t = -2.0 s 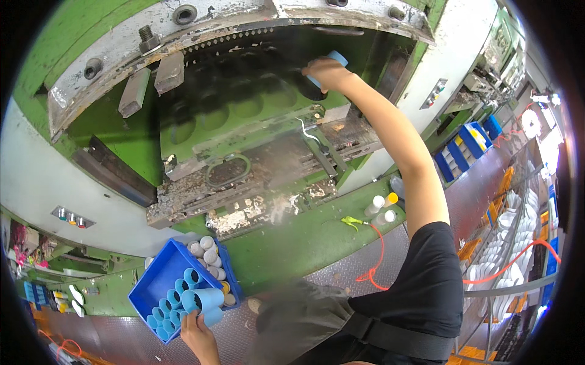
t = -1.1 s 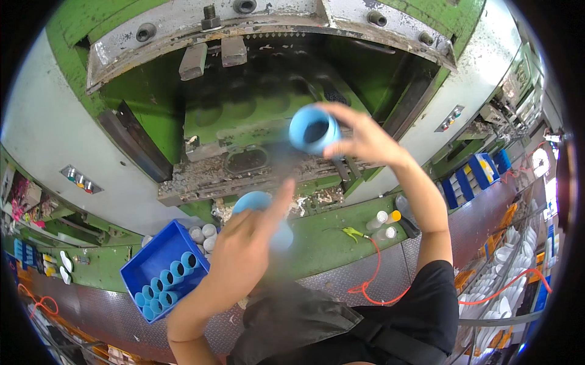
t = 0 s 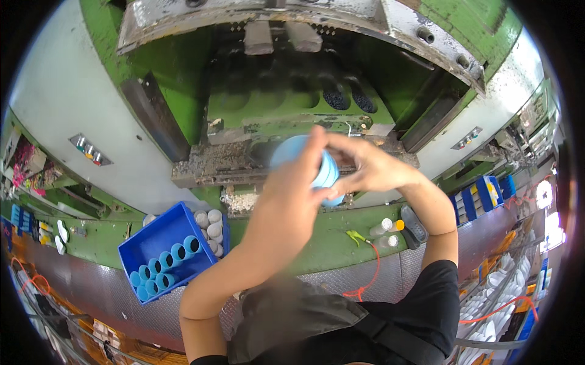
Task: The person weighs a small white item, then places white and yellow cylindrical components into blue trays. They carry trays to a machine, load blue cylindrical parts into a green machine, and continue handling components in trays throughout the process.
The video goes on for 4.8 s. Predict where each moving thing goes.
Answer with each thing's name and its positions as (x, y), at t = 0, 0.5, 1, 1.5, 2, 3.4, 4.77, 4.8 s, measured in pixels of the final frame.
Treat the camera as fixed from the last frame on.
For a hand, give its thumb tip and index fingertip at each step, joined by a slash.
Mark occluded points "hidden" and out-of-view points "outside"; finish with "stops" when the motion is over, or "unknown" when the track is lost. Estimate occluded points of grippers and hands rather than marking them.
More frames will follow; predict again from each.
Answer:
light blue plastic cup: (329, 190) (345, 68) (342, 63) (202, 259) (186, 280) (265, 174) (198, 234) (197, 247)
light blue plastic cup: (323, 179) (335, 77) (332, 64) (199, 258) hidden hidden hidden hidden
light blue plastic cup: (302, 162) (322, 86) (316, 68) (194, 258) hidden hidden hidden hidden
light blue plastic cup: (165, 281) (165, 281) (165, 281) (170, 279) (158, 285) (233, 173) hidden hidden
light blue plastic cup: (152, 287) (152, 287) (152, 287) (154, 286) (131, 279) (198, 165) (201, 229) (196, 247)
left hand: (324, 192)/(317, 136) (215, 265)/(207, 257) (178, 274)/(167, 271) (168, 281)/(165, 284) (157, 277)/(147, 287) (204, 194)/(189, 195) (190, 281)/(185, 275) (186, 282)/(181, 275)
right hand: (330, 199)/(308, 150) (334, 86)/(317, 74) (334, 69)/(307, 53) (204, 272)/(194, 243) (189, 293)/(171, 264) (276, 201)/(240, 151) (216, 237)/(193, 204) (210, 265)/(187, 233)

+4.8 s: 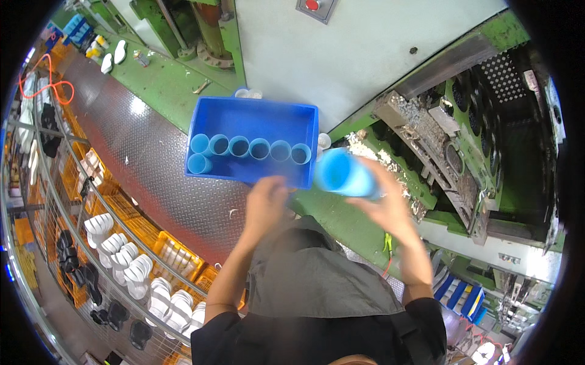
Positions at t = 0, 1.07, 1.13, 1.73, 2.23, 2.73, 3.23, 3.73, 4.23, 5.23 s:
light blue plastic cup: (363, 181) (271, 164) stops
light blue plastic cup: (342, 172) (290, 170) stops
light blue plastic cup: (301, 154) (375, 171) (405, 172) (469, 69) (477, 97) (484, 165) (488, 97) hidden hidden (508, 103)
light blue plastic cup: (281, 151) (292, 147) (298, 147) (309, 193) (354, 176) (501, 159) (481, 89) (479, 68) hidden hidden
light blue plastic cup: (260, 149) (265, 144) (270, 144) (285, 208) (325, 189) (510, 174) (410, 167) (420, 142) (518, 152) (494, 92)
left hand: (281, 190)/(279, 180) (274, 159)/(275, 153) (278, 160)/(278, 154) (285, 210)/(286, 205) (316, 202)/(320, 194) (474, 179)/(485, 164) (380, 177)/(380, 168) (384, 150)/(383, 146) (502, 188)/(518, 174) (268, 182)/(259, 169)
right hand: (350, 202)/(360, 158) (348, 185)/(381, 149) (390, 187)/(432, 152) (469, 73)/(472, 58) (468, 57)/(472, 42) (473, 185)/(481, 135) (484, 100)/(488, 82) (481, 69)/(488, 58) (488, 175)/(497, 138) (501, 96)/(505, 89)

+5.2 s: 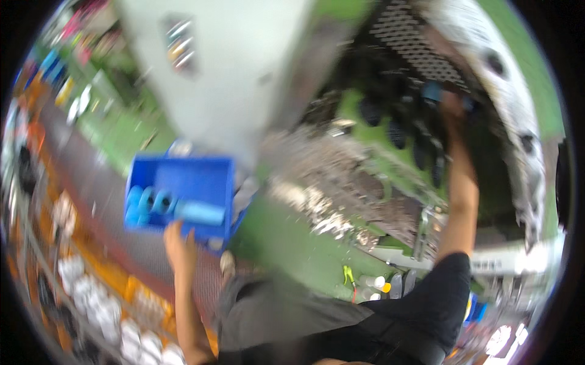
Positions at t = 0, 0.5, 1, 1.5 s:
light blue plastic cup: (454, 99) (317, 249) (214, 224) (313, 246)
light blue plastic cup: (435, 93) (351, 243) (205, 220) hidden
light blue plastic cup: (165, 203) (163, 201) (150, 204) (320, 257)
light blue plastic cup: (148, 201) (146, 200) (130, 198) (246, 289)
left hand: (189, 233)/(178, 221) (171, 206)/(164, 196) (164, 213)/(160, 209) (239, 260)/(247, 236)
right hand: (446, 94)/(449, 85) (316, 268)/(333, 224) (216, 236)/(213, 207) (304, 266)/(329, 218)

